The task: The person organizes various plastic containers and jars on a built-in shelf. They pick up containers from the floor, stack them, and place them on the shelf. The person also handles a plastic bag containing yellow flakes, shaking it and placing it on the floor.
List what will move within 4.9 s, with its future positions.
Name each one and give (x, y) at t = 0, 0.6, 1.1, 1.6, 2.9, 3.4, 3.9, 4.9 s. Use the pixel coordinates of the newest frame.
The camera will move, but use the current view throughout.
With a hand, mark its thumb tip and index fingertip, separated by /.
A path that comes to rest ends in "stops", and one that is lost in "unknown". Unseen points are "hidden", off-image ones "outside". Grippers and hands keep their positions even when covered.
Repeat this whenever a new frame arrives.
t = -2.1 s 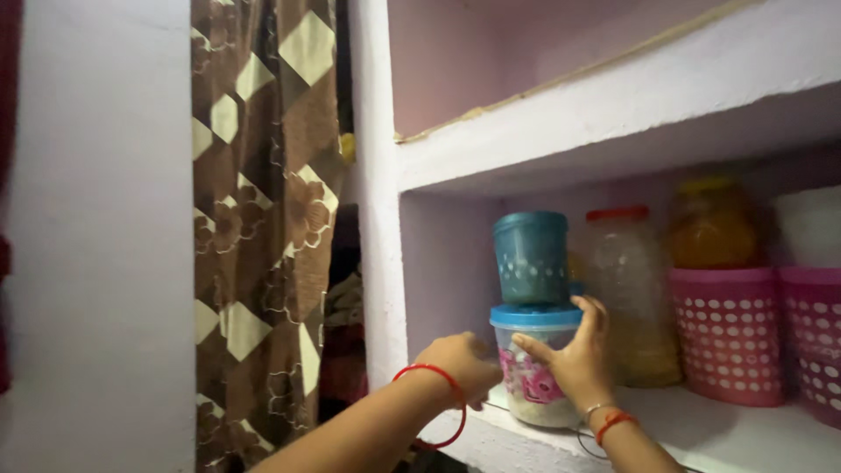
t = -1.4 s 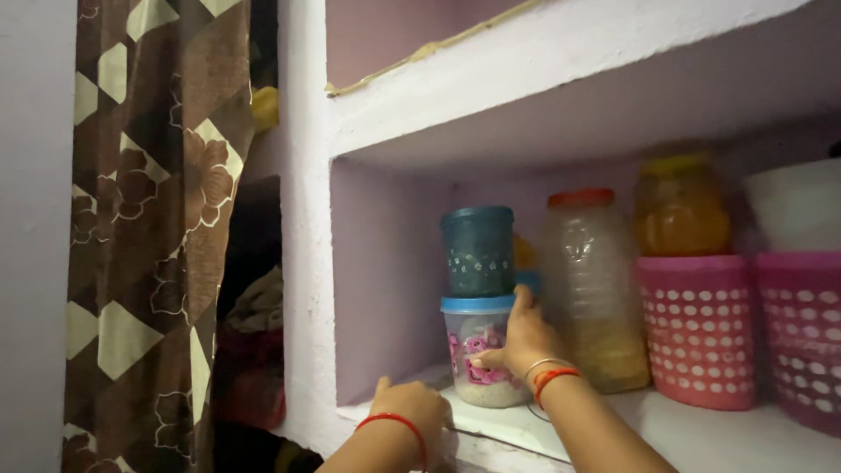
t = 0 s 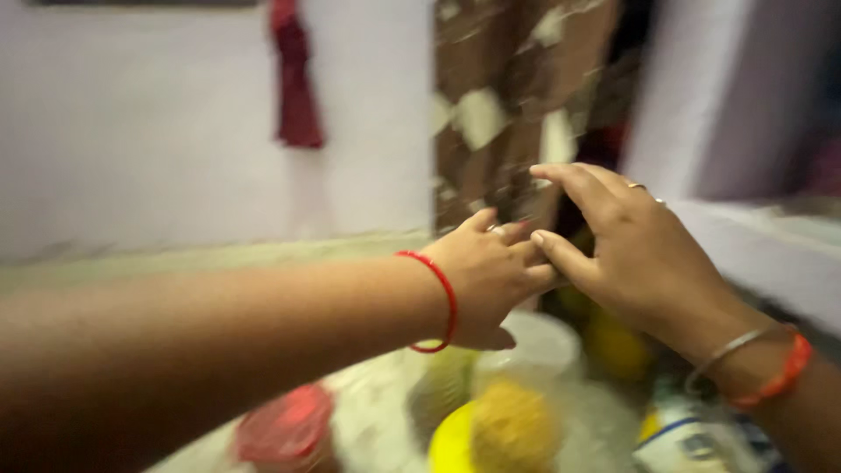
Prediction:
blue Horlicks jar: hidden outside outside (29, 447) outside outside outside hidden
left hand: (505, 346)/(561, 274) outside outside (168, 376)/(160, 159) outside outside outside (319, 291)/(405, 181)
right hand: (545, 238)/(545, 166) outside outside (159, 428)/(181, 232) outside outside outside (393, 179)/(365, 86)

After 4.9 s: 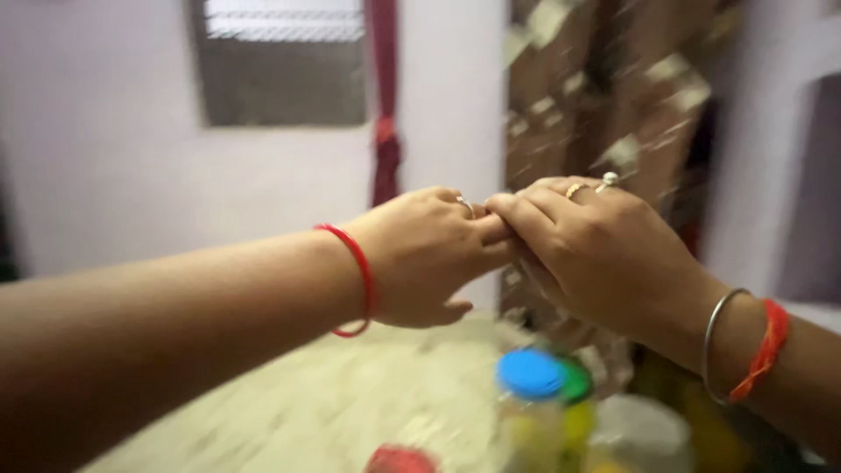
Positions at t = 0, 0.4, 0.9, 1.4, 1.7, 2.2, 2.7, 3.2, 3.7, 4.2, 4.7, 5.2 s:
white bucket stacked with steel tin and green jar: hidden outside outside outside outside outside outside (18, 406) (404, 256) (821, 177) outside outside
left hand: (459, 312)/(513, 244) outside/(79, 441) outside outside outside outside outside outside (365, 301)/(336, 196) (814, 188)/(724, 90) outside outside
right hand: (517, 243)/(503, 196) (60, 441)/(67, 426) outside outside outside outside outside (77, 409)/(115, 350) (442, 286)/(462, 212) outside outside outside

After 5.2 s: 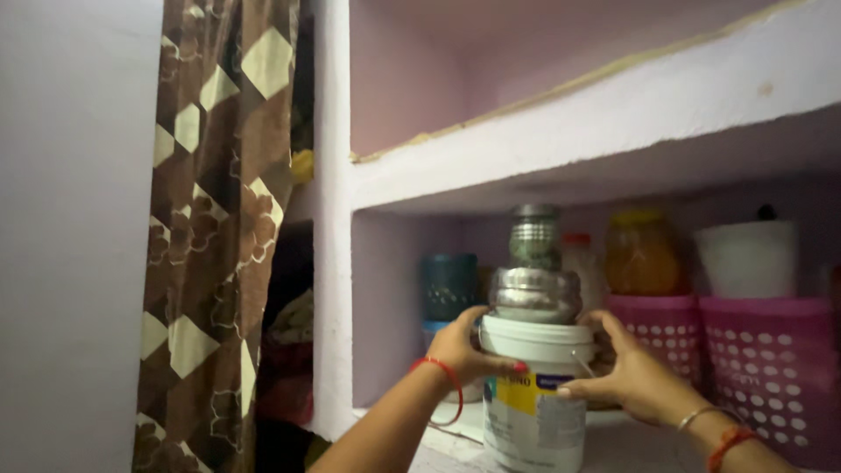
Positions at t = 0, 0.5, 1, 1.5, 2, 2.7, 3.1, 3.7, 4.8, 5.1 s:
white bucket stacked with steel tin and green jar: (535, 361) (549, 345) (530, 343) stops
left hand: (520, 371)/(487, 310) (528, 381)/(505, 320) (456, 418)/(464, 343) outside/(268, 428) unknown
right hand: (559, 388)/(587, 321) (556, 372)/(582, 311) (552, 376)/(565, 308) outside/(206, 407) unknown

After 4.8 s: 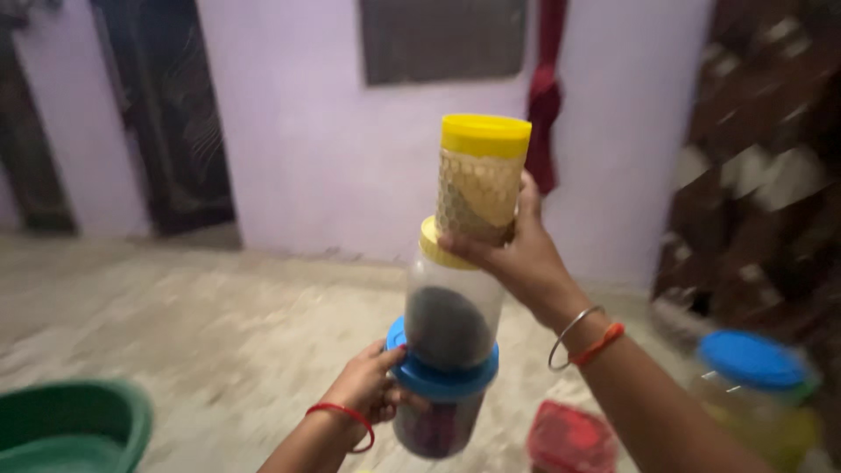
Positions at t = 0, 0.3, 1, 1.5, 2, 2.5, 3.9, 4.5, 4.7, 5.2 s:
floral blue-lidded tub stacked with jar of dark powder: (444, 365) (644, 296) hidden hidden hidden hidden hidden hidden hidden hidden
honeycomb jar with yellow lid: (480, 181) outside hidden hidden hidden hidden hidden hidden hidden hidden
left hand: (399, 346)/(409, 345) (593, 279)/(597, 285) outside unknown
right hand: (445, 241)/(504, 165) (774, 84)/(827, 8) unknown

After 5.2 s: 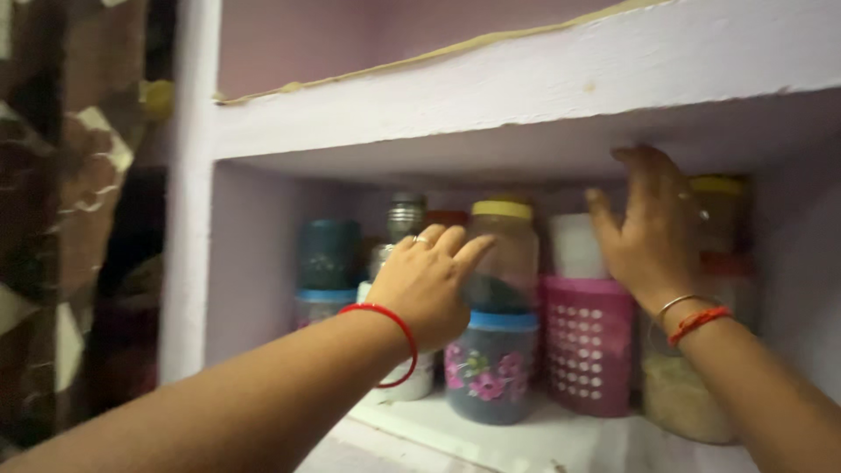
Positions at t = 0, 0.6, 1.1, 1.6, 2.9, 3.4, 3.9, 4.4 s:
left hand: (455, 300)/(486, 235) outside unknown
right hand: (590, 193)/(617, 150) outside unknown

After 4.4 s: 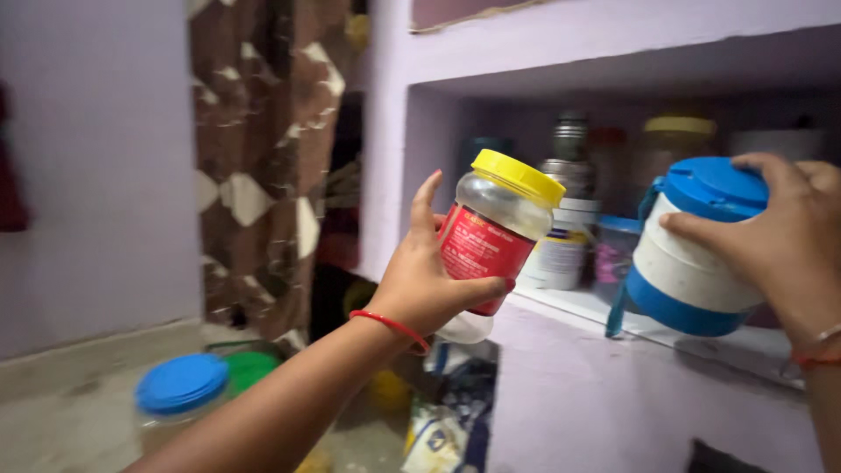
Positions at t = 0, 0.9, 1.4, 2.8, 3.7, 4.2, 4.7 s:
red-labelled jar with yellow lid: (489, 243) (687, 180) (822, 124) hidden hidden hidden hidden
blue and white insulated jug: (696, 247) (765, 265) (765, 265) hidden hidden hidden hidden
grey checked cloth: hidden hidden hidden outside outside (225, 400) outside
clear jar of yellow flakes: (289, 463) (289, 463) (289, 463) (289, 463) (289, 463) (282, 454) outside
left hand: (501, 292)/(429, 175) (700, 227)/(629, 100) (669, 258)/(685, 141) outside (183, 458)/(146, 402) (291, 412)/(235, 349) outside
right hand: (671, 226)/(744, 162) (681, 187)/(759, 113) (775, 132)/outside outside outside (265, 399)/(273, 373) outside

